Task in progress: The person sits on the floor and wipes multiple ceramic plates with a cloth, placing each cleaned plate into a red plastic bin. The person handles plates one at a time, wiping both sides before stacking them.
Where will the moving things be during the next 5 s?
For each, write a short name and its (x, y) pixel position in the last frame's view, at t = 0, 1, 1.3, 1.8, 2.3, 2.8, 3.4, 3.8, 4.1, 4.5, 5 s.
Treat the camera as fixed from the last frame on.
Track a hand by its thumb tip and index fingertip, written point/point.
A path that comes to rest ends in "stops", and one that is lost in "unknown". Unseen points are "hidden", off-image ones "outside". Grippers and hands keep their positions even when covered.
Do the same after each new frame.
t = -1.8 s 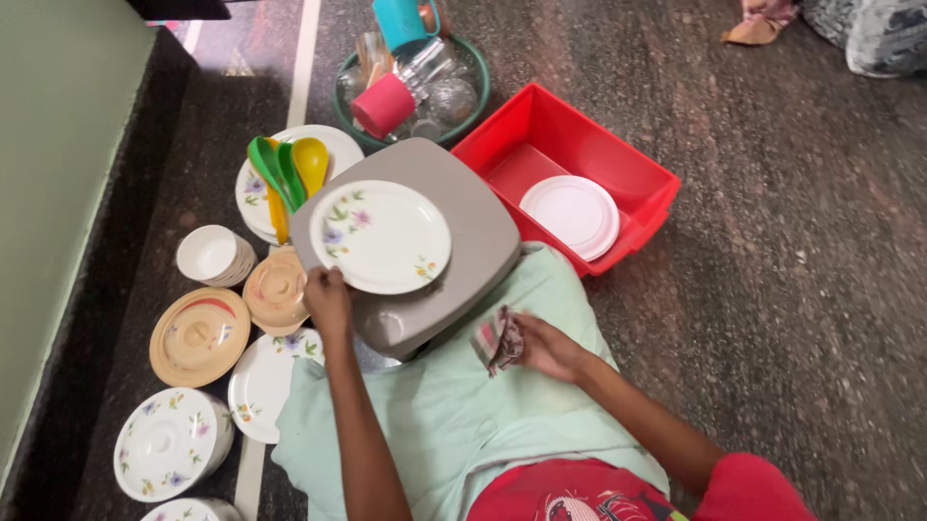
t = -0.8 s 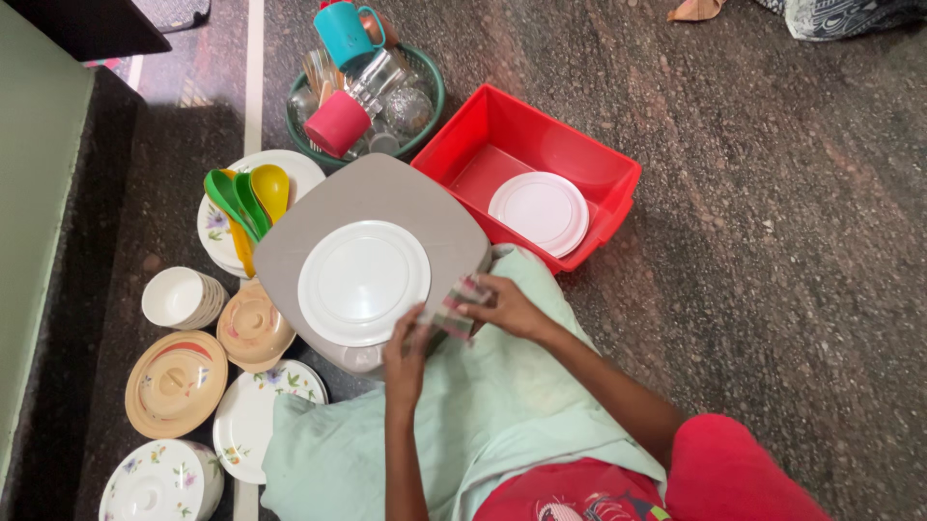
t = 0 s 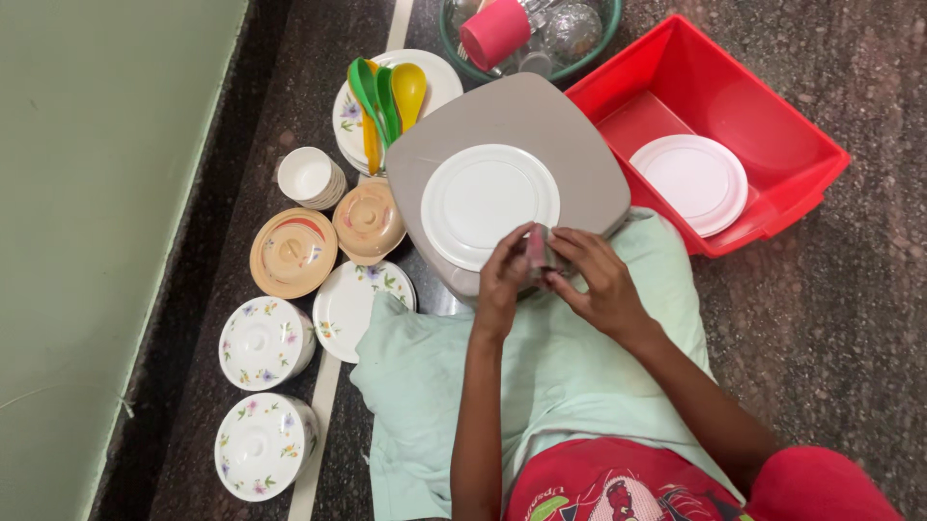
white floral plate: (490, 205) (490, 205) (490, 205) (490, 205) (490, 205) (487, 206) (483, 196) (486, 197) (491, 193) stops
small checkered cloth: (533, 253) (531, 262) (512, 294) (486, 298) (530, 175) (442, 191) (480, 199) (510, 185) (573, 147) (569, 138) (569, 138)
left hand: (524, 254)/(530, 226) (499, 255)/(510, 246) (490, 297)/(501, 266) (484, 306)/(485, 267) (447, 242)/(411, 210) (484, 264)/(429, 219) (483, 256)/(428, 212) (487, 256)/(433, 211) stops
right hand: (550, 279)/(553, 239) (549, 250)/(559, 230) (524, 317)/(520, 293) (506, 369)/(502, 314) (529, 190)/(531, 172) (458, 207)/(446, 192) (500, 212)/(480, 190) (543, 210)/(516, 186) (575, 153)/(578, 129) (495, 228)/(490, 187) (498, 235)/(501, 195)

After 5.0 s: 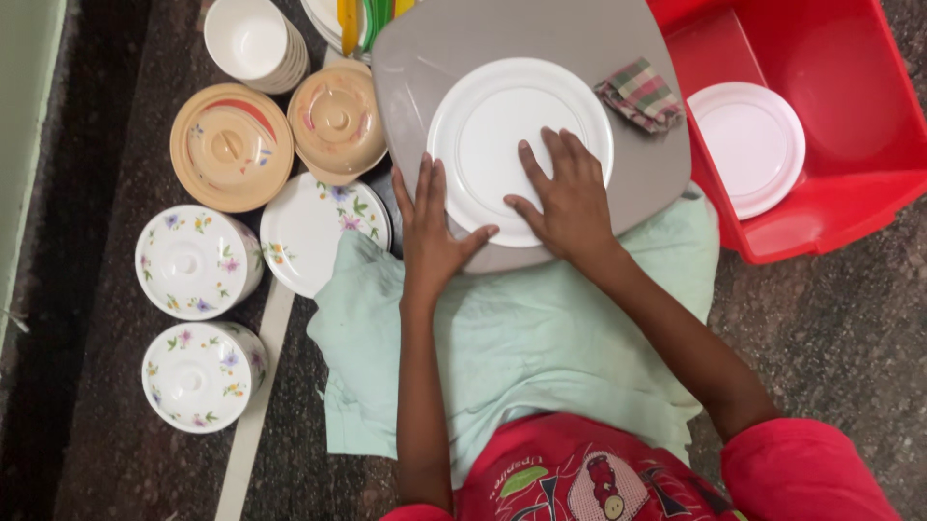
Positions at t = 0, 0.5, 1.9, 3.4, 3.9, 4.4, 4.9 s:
white floral plate: (520, 151) (516, 159) (506, 154) (530, 168) (519, 153) (534, 165) (517, 153)
small checkered cloth: (640, 98) (630, 100) (554, 183) (463, 224) (584, 202) (429, 136) (594, 178)
left hand: (496, 231)/(436, 163) (490, 227)/(429, 161) (488, 216)/(422, 157) (431, 207)/(415, 175) (472, 172)/(461, 137) (482, 186)/(399, 136) (468, 170)/(439, 142)
right hand: (514, 202)/(526, 150) (630, 97)/(659, 71) (561, 201)/(548, 174) (489, 234)/(463, 223) (605, 217)/(589, 202) (445, 140)/(429, 132) (616, 204)/(608, 177)

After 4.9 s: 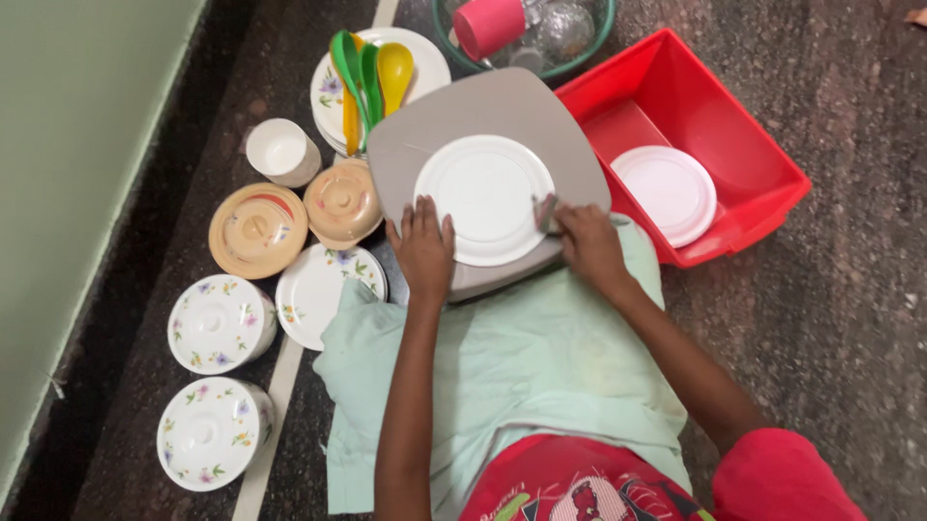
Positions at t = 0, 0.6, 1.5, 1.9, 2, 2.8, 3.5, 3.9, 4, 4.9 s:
white floral plate: (485, 200) (509, 217) (287, 307) (307, 295) (318, 293) (333, 284) (327, 290) stops
small checkered cloth: (546, 214) (590, 272) (596, 274) (623, 275) (619, 277) (610, 277) (518, 209) (536, 204) stops
left hand: (449, 218)/(426, 198) (489, 268)/(489, 236) (276, 353)/(280, 351) (284, 334)/(289, 329) (289, 325)/(291, 319) (314, 328)/(310, 336) (507, 214)/(500, 190) (511, 224)/(501, 188) (513, 224)/(505, 190) (496, 226)/(490, 196)
right hand: (569, 236)/(558, 215) (610, 280)/(600, 249) (616, 278)/(607, 247) (643, 282)/(638, 248) (639, 279)/(632, 245) (632, 283)/(623, 260) (525, 211)/(530, 187) (624, 227)/(615, 206) (680, 200)/(691, 169) (661, 215)/(703, 210)

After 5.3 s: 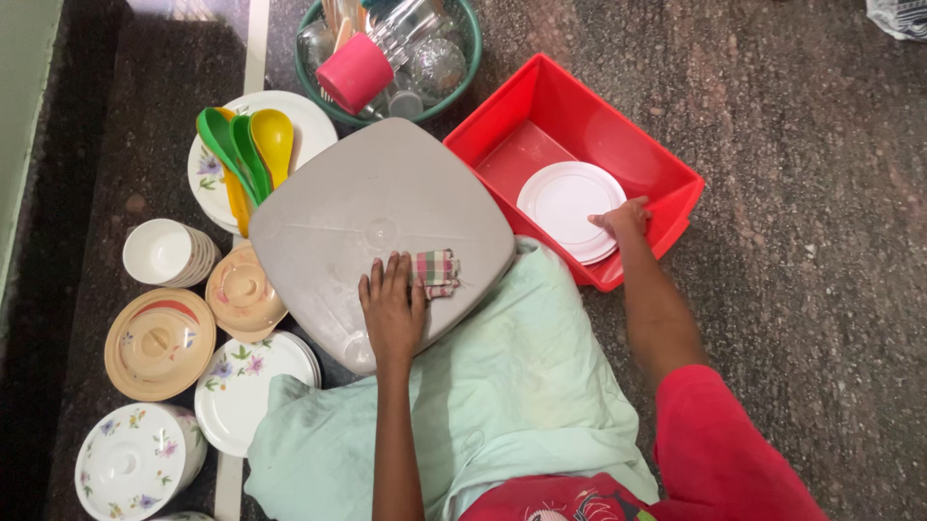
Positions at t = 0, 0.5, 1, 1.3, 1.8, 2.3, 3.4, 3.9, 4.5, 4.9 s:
white floral plate: (571, 207) (569, 206) (569, 201) (547, 142) (366, 227) (378, 238) (373, 248) stops
small checkered cloth: (436, 272) (436, 272) (436, 272) (435, 293) (398, 325) (280, 367) (398, 293) (397, 302) (385, 295) (381, 305)
left hand: (417, 283)/(404, 254) (416, 282)/(402, 253) (413, 281)/(403, 259) (420, 287)/(407, 262) (390, 335)/(370, 327) (313, 339)/(284, 325) (379, 288)/(377, 272) (406, 285)/(393, 262) (381, 307)/(388, 288) (373, 303)/(376, 286)
right hand: (591, 218)/(651, 201) (588, 214)/(631, 209) (593, 199)/(598, 197) (576, 166)/(576, 151) (419, 271)/(403, 257) (430, 285)/(403, 273) (448, 261)/(451, 230) (435, 275)/(417, 255) (437, 273)/(428, 260) (431, 287)/(427, 272)

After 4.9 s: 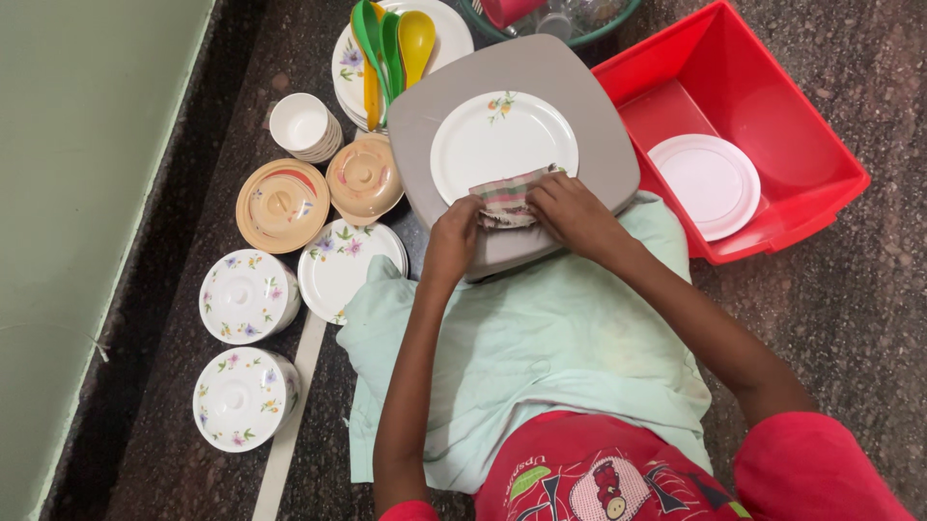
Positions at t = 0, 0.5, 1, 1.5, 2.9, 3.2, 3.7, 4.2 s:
small checkered cloth: (508, 200) (505, 200) (510, 201) (513, 190) (498, 201) (520, 129) (455, 171) (468, 107)
left hand: (473, 218)/(481, 202) (486, 220)/(489, 207) (486, 244)/(482, 196) (485, 178)/(485, 179) (469, 195)/(466, 171) (430, 186)/(413, 186) (441, 183)/(437, 174) (443, 182)/(435, 153)
right hand: (533, 215)/(533, 200) (512, 241)/(507, 199) (516, 198)/(509, 174) (534, 191)/(530, 179) (521, 188)/(526, 179) (529, 151)/(521, 134) (480, 195)/(458, 185) (481, 132)/(470, 114)

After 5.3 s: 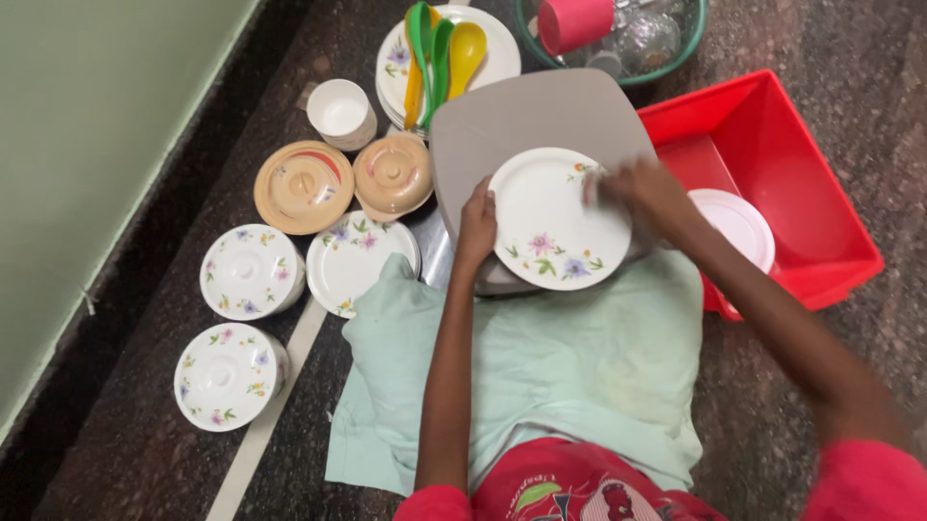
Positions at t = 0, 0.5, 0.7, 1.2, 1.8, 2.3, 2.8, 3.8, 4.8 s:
white floral plate: (559, 219) (550, 230) (539, 217) (524, 196) (534, 220) (525, 208) (541, 202) (536, 185) (550, 193)
small checkered cloth: (595, 188) (524, 146) (574, 163) (520, 253) (488, 158) (578, 250) (508, 126) (632, 241) (517, 188)
left hand: (492, 198)/(491, 182) (495, 206)/(494, 191) (481, 205)/(480, 190) (465, 201)/(458, 189) (463, 206)/(474, 204) (456, 214)/(460, 214) (478, 199)/(480, 203) (570, 247)/(570, 218) (522, 245)/(476, 186)
right hand: (621, 223)/(610, 201) (557, 173)/(530, 145) (602, 193)/(581, 159) (512, 278)/(515, 250) (487, 182)/(479, 164) (574, 276)/(569, 250) (506, 148)/(502, 133) (638, 247)/(635, 220) (522, 210)/(504, 187)

